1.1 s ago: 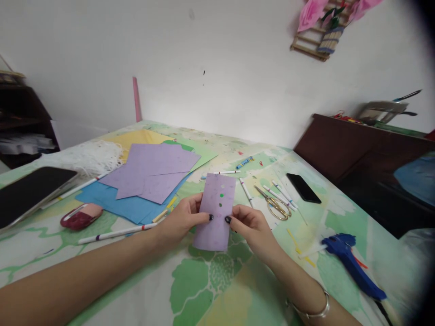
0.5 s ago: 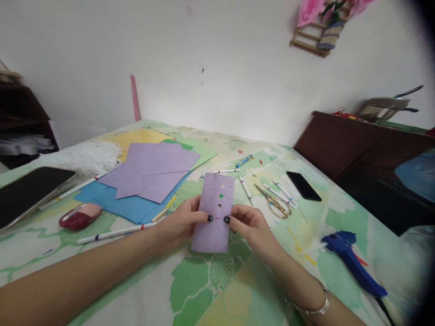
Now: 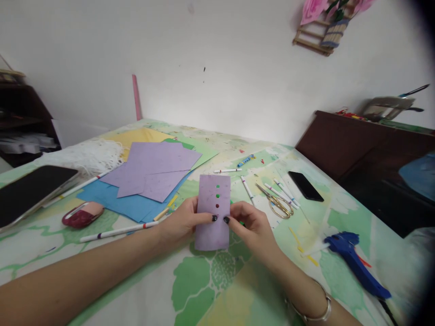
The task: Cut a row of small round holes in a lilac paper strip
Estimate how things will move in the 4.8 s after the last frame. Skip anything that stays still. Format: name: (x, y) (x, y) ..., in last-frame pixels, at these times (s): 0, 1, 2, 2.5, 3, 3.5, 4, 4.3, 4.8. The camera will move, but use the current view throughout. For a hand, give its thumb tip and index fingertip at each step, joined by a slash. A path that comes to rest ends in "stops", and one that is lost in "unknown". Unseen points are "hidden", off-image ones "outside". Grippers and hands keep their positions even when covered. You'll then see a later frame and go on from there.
lilac paper strip with holes: (213, 213) (216, 219) (213, 213) (213, 212) (207, 207) (211, 208) (211, 200) (205, 191) (203, 192)
green utility knife: hidden (237, 214) (237, 214) (237, 214) (237, 214) (237, 214) (238, 212) (251, 190) (267, 198)
left hand: (221, 218)/(222, 205) (221, 219)/(221, 215) (215, 211)/(215, 204) (219, 215)/(218, 203) (214, 207)/(213, 194) (214, 206)/(215, 196) (212, 202)/(214, 199) (206, 192)/(207, 193) (206, 192)/(206, 191)
right hand: (227, 218)/(228, 216) (233, 221)/(231, 222) (239, 207)/(235, 207) (223, 226)/(221, 223) (240, 206)/(237, 206) (238, 209)/(236, 207) (236, 216)/(248, 220) (249, 197)/(248, 201) (255, 197)/(252, 182)

